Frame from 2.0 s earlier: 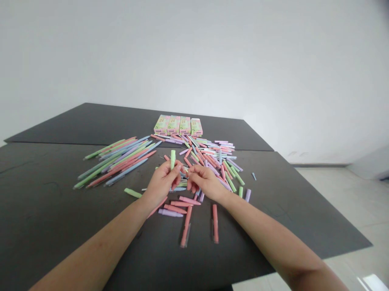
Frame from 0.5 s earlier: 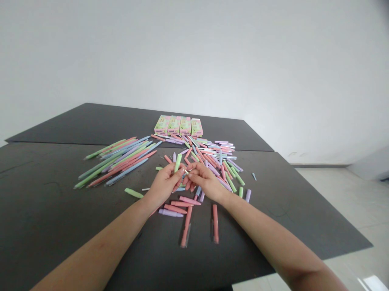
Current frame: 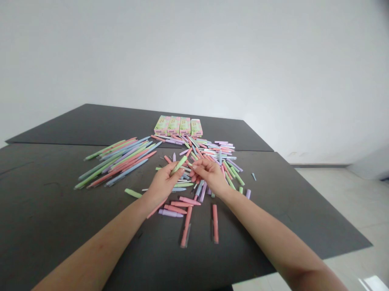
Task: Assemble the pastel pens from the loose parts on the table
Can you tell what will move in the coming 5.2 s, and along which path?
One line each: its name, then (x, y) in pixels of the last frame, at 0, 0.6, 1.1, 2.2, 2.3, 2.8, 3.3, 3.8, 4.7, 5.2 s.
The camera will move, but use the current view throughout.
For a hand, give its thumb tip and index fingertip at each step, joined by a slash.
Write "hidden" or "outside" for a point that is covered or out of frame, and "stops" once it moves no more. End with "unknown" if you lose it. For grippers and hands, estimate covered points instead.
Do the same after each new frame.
green pen front barrel: (179, 165) (185, 169) (187, 171) (187, 173) (187, 173) (185, 170) stops
white pen refill: hidden hidden hidden hidden hidden hidden hidden hidden (205, 165) (204, 157)
left hand: (186, 170)/(187, 168) (183, 168)/(186, 171) (184, 172)/(186, 172) (185, 173)/(187, 174) (185, 173)/(187, 174) (183, 170)/(185, 172) (184, 170)/(186, 172) (184, 169)/(186, 171) (183, 168)/(185, 173) (183, 167)/(182, 177)
right hand: (192, 166)/(193, 168) (194, 168)/(195, 169) (191, 172)/(190, 172) (191, 173)/(190, 173) (191, 172)/(189, 172) (201, 178)/(197, 182) (198, 183)/(196, 186) (196, 183)/(196, 186) (205, 163)/(207, 161) (211, 153)/(211, 153)

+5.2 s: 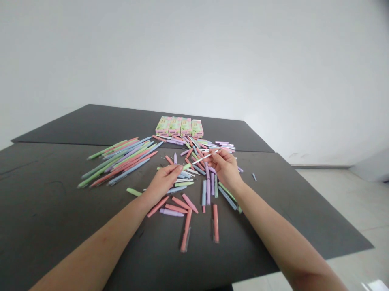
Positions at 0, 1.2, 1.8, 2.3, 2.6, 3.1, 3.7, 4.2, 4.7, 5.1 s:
white pen refill: (205, 157) (201, 162) (199, 163) (194, 166) (190, 162) (190, 162) (190, 163) (192, 164) stops
green pen rear barrel: (184, 184) (184, 184) (184, 184) (184, 184) (184, 184) (184, 183) (214, 156) (211, 158) (211, 159) (214, 158)
left hand: (184, 167)/(182, 177) (189, 172)/(191, 174) (189, 173)/(189, 177) (188, 173)/(190, 175) (185, 169)/(185, 173) (184, 169)/(185, 169) stops
right hand: (212, 153)/(211, 153) (199, 163)/(199, 168) (204, 160)/(204, 161) (200, 163)/(199, 163) (194, 179)/(192, 179) (191, 184)/(189, 182) (217, 157)/(214, 155) (214, 159)/(211, 156) (214, 160)/(211, 157) (217, 158)/(214, 156)

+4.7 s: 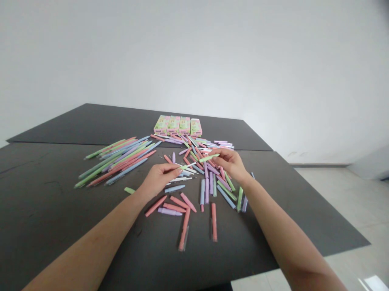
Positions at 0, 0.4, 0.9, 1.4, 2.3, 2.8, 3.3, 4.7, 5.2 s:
green pen front barrel: (184, 167) (184, 167) (184, 167) (185, 168) (184, 168) (184, 168) (185, 170) (178, 174) (178, 173)
green pen rear barrel: (209, 158) (212, 157) (211, 157) (205, 161) (211, 158) (209, 158) (200, 165) (194, 169) (196, 169)
right hand: (213, 159)/(209, 156) (215, 157)/(212, 155) (215, 157)/(212, 155) (208, 162)/(205, 159) (214, 158)/(212, 157) (212, 159)/(210, 158) (203, 166)/(201, 163) (201, 166)/(202, 171) (202, 163)/(202, 173)

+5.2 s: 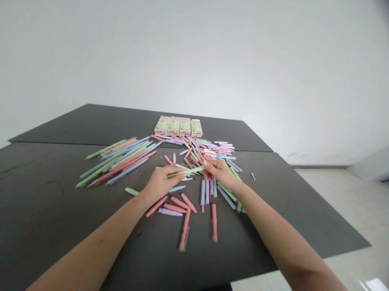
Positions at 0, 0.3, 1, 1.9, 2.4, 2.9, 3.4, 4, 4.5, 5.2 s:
green pen front barrel: (179, 174) (178, 173) (179, 174) (178, 174) (178, 174) (167, 163) hidden hidden hidden hidden
green pen rear barrel: (197, 170) (199, 168) (198, 170) (195, 171) (194, 173) (183, 158) hidden hidden hidden hidden
left hand: (185, 176)/(188, 173) (185, 175)/(187, 172) (185, 176)/(188, 173) (185, 176)/(187, 173) (184, 176)/(187, 173) (171, 164)/(172, 162) (141, 159)/(139, 157) (158, 162)/(163, 154) (177, 174)/(182, 169) (175, 175)/(182, 174)
right hand: (202, 164)/(202, 173) (203, 172)/(202, 168) (202, 174)/(201, 169) (200, 172)/(200, 173) (199, 169)/(203, 178) (202, 162)/(200, 171) (211, 156)/(207, 163) (201, 164)/(195, 165) (186, 162)/(184, 164) (186, 163)/(188, 167)

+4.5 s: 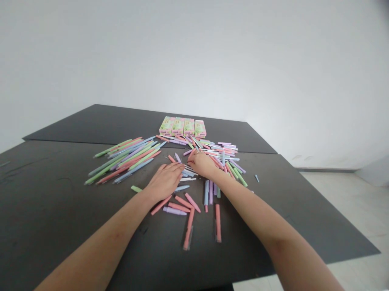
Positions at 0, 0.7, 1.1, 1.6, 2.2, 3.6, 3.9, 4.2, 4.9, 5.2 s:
purple pen barrel: (211, 192) (211, 192) (211, 192) (211, 192) (211, 192) (209, 192) (206, 184) (203, 182) (194, 174) (193, 169)
left hand: (181, 174)/(186, 168) (179, 175)/(187, 174) (179, 175)/(187, 173) (175, 172)/(184, 169) (174, 171)/(183, 169) (176, 173)/(185, 172) (189, 176)/(196, 172) (199, 181)/(204, 171) (190, 168)/(192, 161) (197, 177)/(194, 155)
right hand: (190, 162)/(188, 164) (190, 163)/(192, 167) (204, 152)/(202, 149) (215, 152)/(214, 152) (214, 171)/(214, 173) (208, 187)/(212, 187) (204, 182)/(205, 183) (201, 184)/(204, 182) (197, 188)/(203, 194) (196, 187)/(203, 194)

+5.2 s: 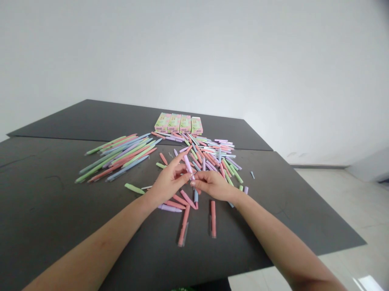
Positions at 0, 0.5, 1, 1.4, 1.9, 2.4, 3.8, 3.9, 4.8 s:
purple pen barrel: (188, 167) (172, 157) (170, 159) (170, 160) (170, 161) (165, 159) (186, 168) (188, 168) (197, 181)
left hand: (192, 174)/(190, 152) (177, 159)/(171, 142) (176, 160)/(171, 145) (175, 160)/(170, 148) (176, 161)/(170, 151) (171, 161)/(165, 150) (191, 165)/(188, 157) (195, 165)/(192, 156) (201, 179)/(205, 171)
right hand: (191, 184)/(198, 192) (195, 175)/(189, 176) (185, 177)/(186, 176) (187, 177)/(188, 177) (190, 181)/(187, 181) (200, 169)/(198, 165) (249, 146)/(250, 143) (257, 146)/(256, 142) (222, 153)/(217, 154)

